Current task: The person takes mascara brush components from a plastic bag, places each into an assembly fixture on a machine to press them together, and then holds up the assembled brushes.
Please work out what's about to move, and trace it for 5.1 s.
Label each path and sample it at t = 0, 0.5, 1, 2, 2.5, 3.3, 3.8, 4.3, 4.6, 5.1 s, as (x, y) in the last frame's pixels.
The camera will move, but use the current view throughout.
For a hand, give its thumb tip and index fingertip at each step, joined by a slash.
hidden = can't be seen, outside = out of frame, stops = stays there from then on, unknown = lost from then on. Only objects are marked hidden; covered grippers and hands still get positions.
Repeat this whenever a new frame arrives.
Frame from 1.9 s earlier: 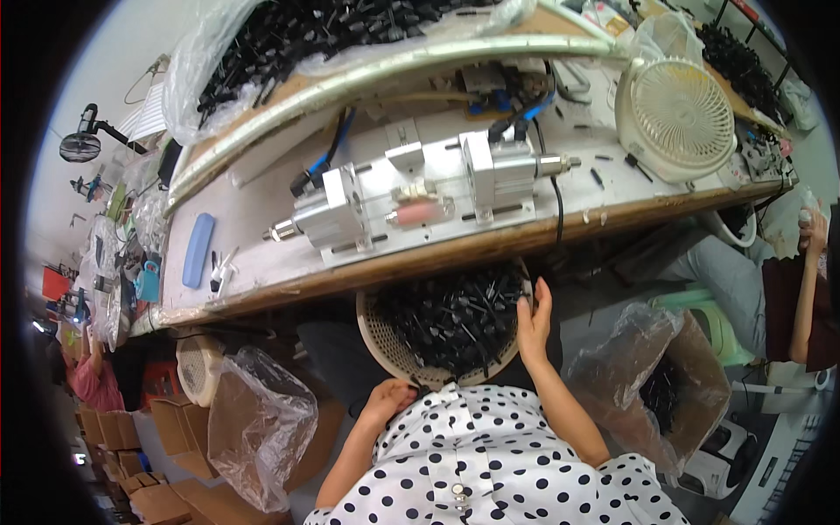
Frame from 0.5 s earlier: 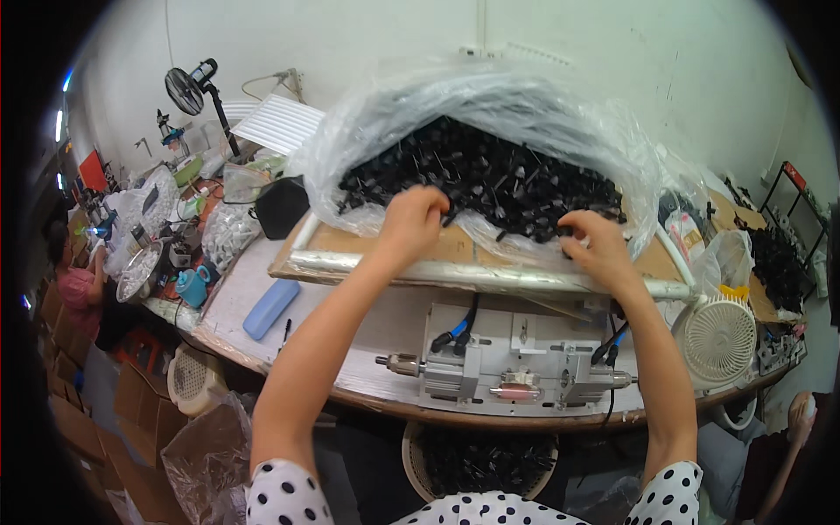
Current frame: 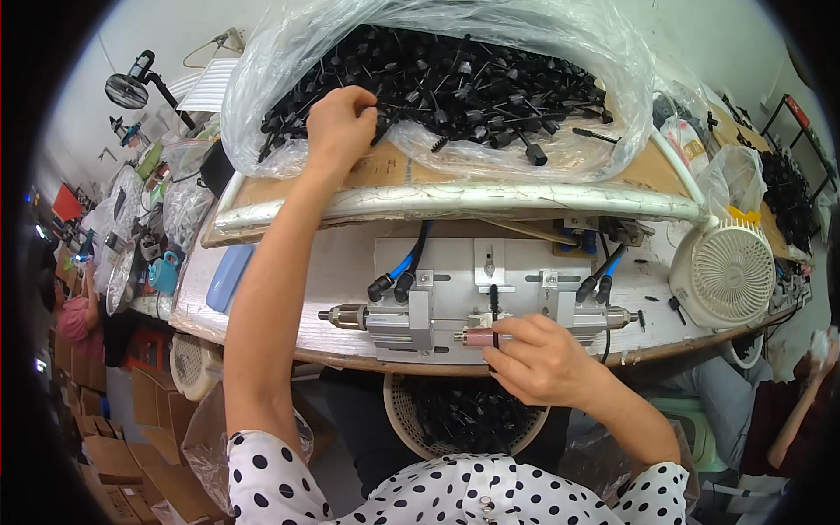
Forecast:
black mascara brush: (375, 115) (358, 169) (458, 315) (476, 390) hidden hidden hidden hidden hidden hidden
black mascara brush: hidden hidden hidden (537, 319) (490, 315) hidden hidden hidden hidden hidden
black mascara brush: hidden hidden hidden hidden (401, 111) (466, 325) (493, 307) stops
black mascara brush: hidden hidden hidden hidden hidden hidden (557, 156) (552, 135) (548, 132) (587, 171)
left hand: (369, 109)/(368, 101) (343, 176)/(353, 163) (464, 363)/(464, 345) (448, 346)/(441, 334) (404, 124)/(397, 105) (470, 369)/(471, 322) (501, 364)/(500, 338) (485, 367)/(492, 335) (497, 364)/(494, 340) (489, 370)/(495, 340)
right hand: (502, 372)/(495, 356) (494, 362)/(489, 348) (530, 277)/(528, 256) (559, 352)/(551, 326) (493, 359)/(492, 350) (539, 135)/(532, 127) (566, 156)/(572, 160) (555, 127)/(558, 124) (557, 137)/(548, 126) (575, 210)/(568, 189)

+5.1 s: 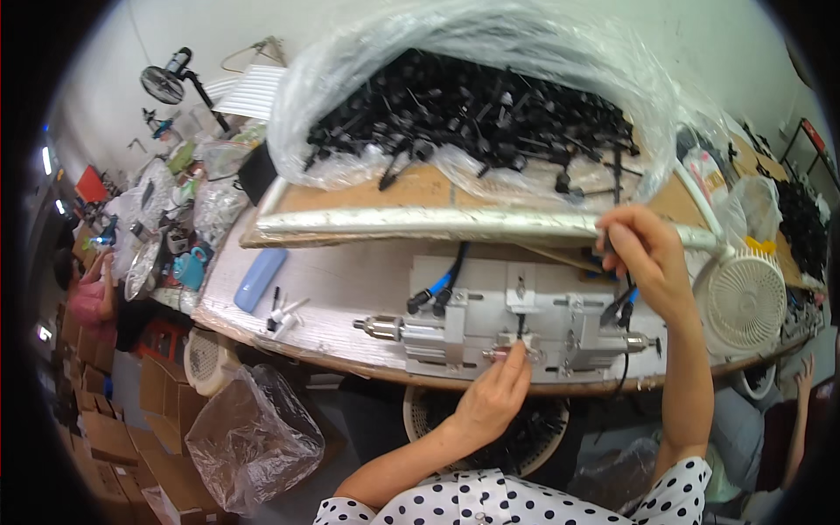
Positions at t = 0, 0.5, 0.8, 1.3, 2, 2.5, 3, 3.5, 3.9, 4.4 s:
black mascara brush: (616, 203) (566, 346) (518, 332) (517, 333) hidden hidden hidden hidden hidden hidden
black mascara brush: hidden hidden (417, 141) (416, 149) (518, 326) hidden hidden hidden hidden hidden
black mascara brush: (591, 193) (591, 193) (591, 193) (591, 193) (579, 188) (576, 357) (519, 330) (511, 397) hidden hidden
black mascara brush: hidden hidden hidden hidden hidden hidden (573, 155) (475, 247) (520, 340) (518, 328)
black mascara brush: hidden hidden hidden hidden hidden hidden hidden hidden (532, 158) (629, 293)
left hand: (511, 388)/(520, 360) (514, 418)/(504, 390) (439, 139)/(412, 152) (424, 172)/(416, 168) (510, 383)/(520, 365) (513, 404)/(522, 376) (566, 183)/(562, 176) (472, 297)/(471, 284) (521, 390)/(520, 375) (524, 379)/(522, 362)
right hand: (604, 239)/(598, 219) (552, 403)/(569, 364) (507, 389)/(513, 371) (501, 399)/(504, 369) (582, 197)/(596, 193) (573, 396)/(575, 376) (511, 379)/(511, 367) (540, 345)/(549, 328) (544, 168)/(545, 165) (618, 321)/(605, 279)

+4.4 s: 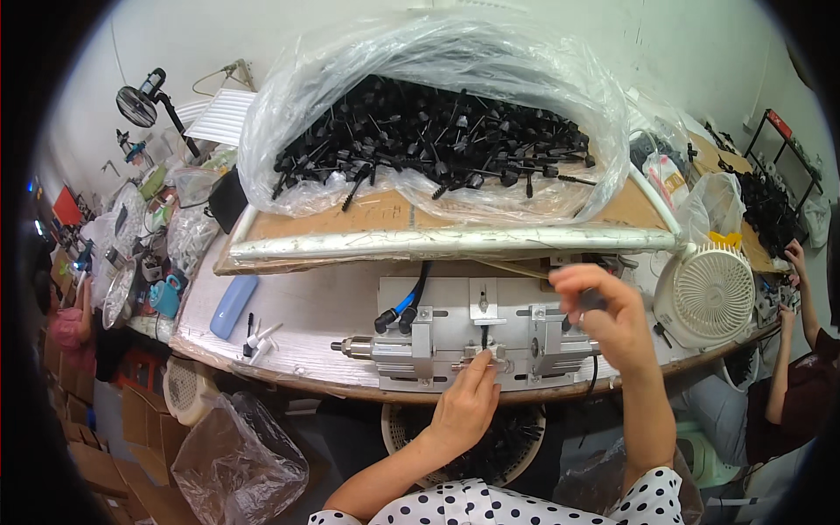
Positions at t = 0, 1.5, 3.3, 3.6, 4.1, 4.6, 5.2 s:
black mascara brush: hidden hidden (528, 180) (454, 197) (478, 356) (486, 337) hidden
black mascara brush: hidden hidden hidden (512, 190) (512, 190) (538, 229) (481, 345)
left hand: (495, 388)/(491, 372) (464, 370)/(458, 355) (521, 187)/(518, 177) (450, 236)/(449, 226) (483, 396)/(479, 373) (498, 386)/(495, 365) (382, 446)/(388, 416)
right hand: (576, 324)/(560, 286) (506, 340)/(507, 321) (487, 407)/(487, 386) (484, 397)/(483, 378) (537, 239)/(530, 222) (546, 282)/(550, 257) (480, 397)/(485, 381)

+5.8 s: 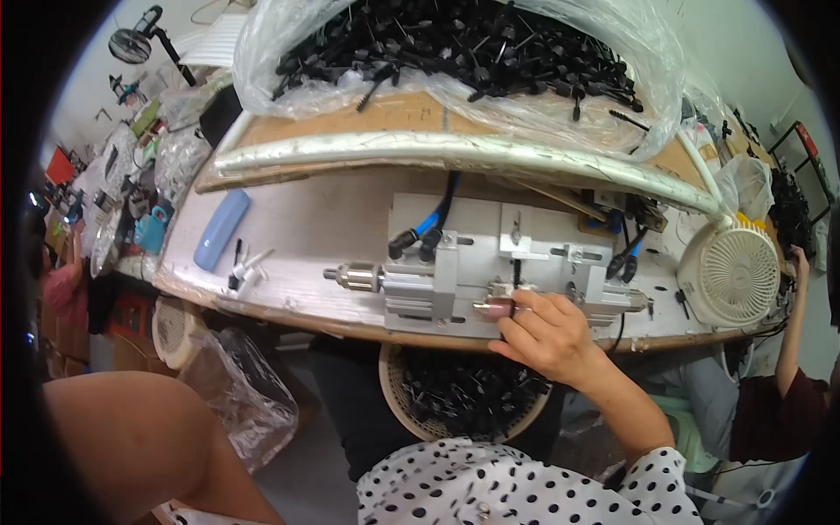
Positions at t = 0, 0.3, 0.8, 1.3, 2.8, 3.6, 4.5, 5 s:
black mascara brush: (516, 283) (515, 283) (511, 285) (511, 305) hidden hidden hidden hidden
black mascara brush: hidden hidden hidden hidden (639, 94) hidden (667, 141) (630, 204)
right hand: (500, 339)/(513, 325) (499, 340)/(512, 325) (496, 343)/(500, 321) (494, 377)/(504, 351) (625, 88)/(630, 86) (620, 147)/(622, 131) (700, 150)/(683, 139) (635, 247)/(641, 218)

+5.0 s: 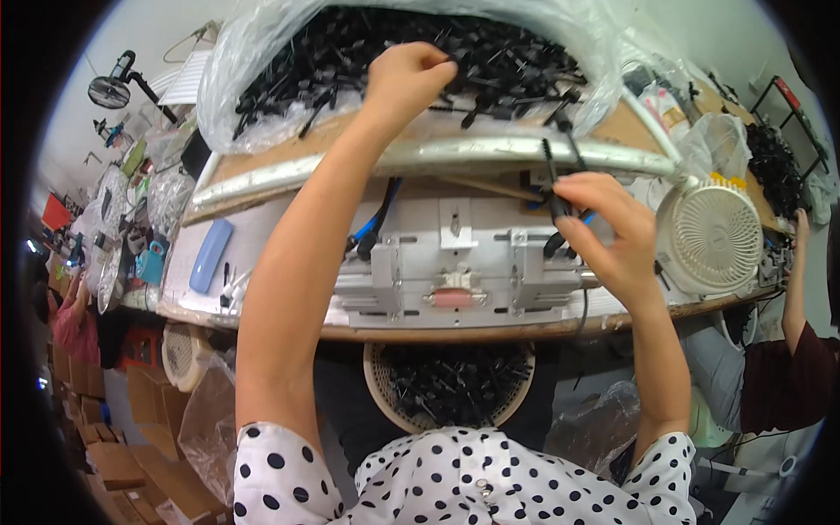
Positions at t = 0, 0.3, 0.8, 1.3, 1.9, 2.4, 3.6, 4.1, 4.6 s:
black mascara brush: (553, 179) (566, 111) (462, 292) (457, 269) hidden hidden hidden hidden hidden
black mascara brush: (445, 60) (381, 134) (400, 319) (422, 316) (464, 284) (461, 277) hidden hidden hidden
black mascara brush: (574, 144) (576, 136) (580, 123) (580, 123) (559, 108) (552, 272) (462, 268) (431, 357) hidden
black mascara brush: hidden hidden hidden hidden hidden hidden hidden (401, 62) (335, 157)
left hand: (453, 67)/(444, 66) (387, 152)/(395, 139) (402, 354)/(401, 336) (429, 360)/(428, 337) (472, 343)/(471, 318) (467, 328)/(465, 309) (397, 371)/(393, 355) (392, 88)/(404, 77) (338, 194)/(335, 189)
right hand: (567, 221)/(566, 190) (582, 135)/(575, 114) (482, 334)/(473, 319) (464, 326)/(463, 316) (570, 129)/(566, 116) (542, 312)/(550, 263) (464, 328)/(466, 319) (459, 358)/(460, 331) (567, 103)/(556, 92)

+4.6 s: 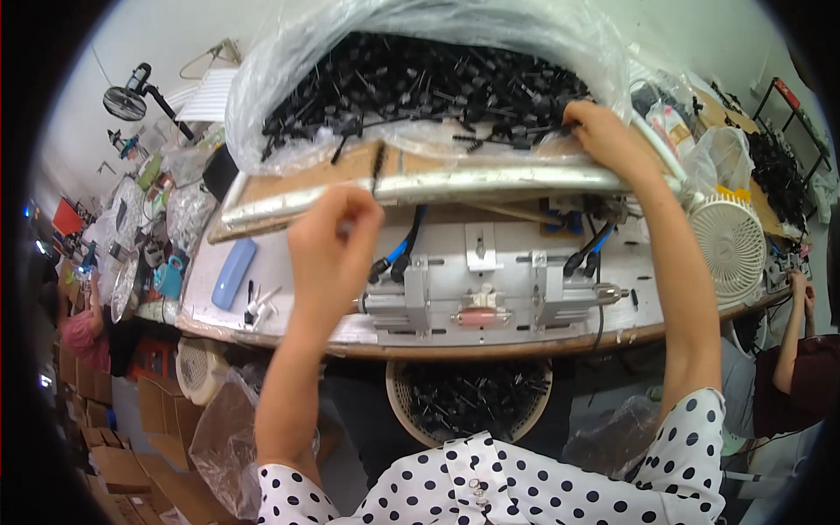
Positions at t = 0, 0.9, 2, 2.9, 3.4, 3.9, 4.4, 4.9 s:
black mascara brush: (370, 184) (480, 288) hidden hidden hidden hidden hidden hidden
black mascara brush: (559, 127) (577, 279) (482, 307) hidden hidden hidden hidden hidden
black mascara brush: hidden hidden (355, 127) (485, 285) hidden hidden hidden hidden
black mascara brush: hidden hidden hidden (585, 197) (493, 303) (482, 290) (484, 287) (475, 314)
black mascara brush: hidden hidden hidden hidden hidden (357, 113) (322, 165) (397, 223)
left hand: (373, 219)/(371, 214) (491, 344)/(489, 309) (355, 158)/(356, 147) (497, 340)/(492, 320) (371, 176)/(365, 177) (366, 122)/(350, 121) (352, 124)/(351, 119) (405, 327)/(397, 309)
right hand: (580, 129)/(569, 118) (567, 322)/(571, 284) (483, 358)/(481, 340) (593, 214)/(562, 189) (490, 365)/(489, 348) (478, 351)/(473, 327) (482, 343)/(475, 326) (487, 378)/(479, 361)

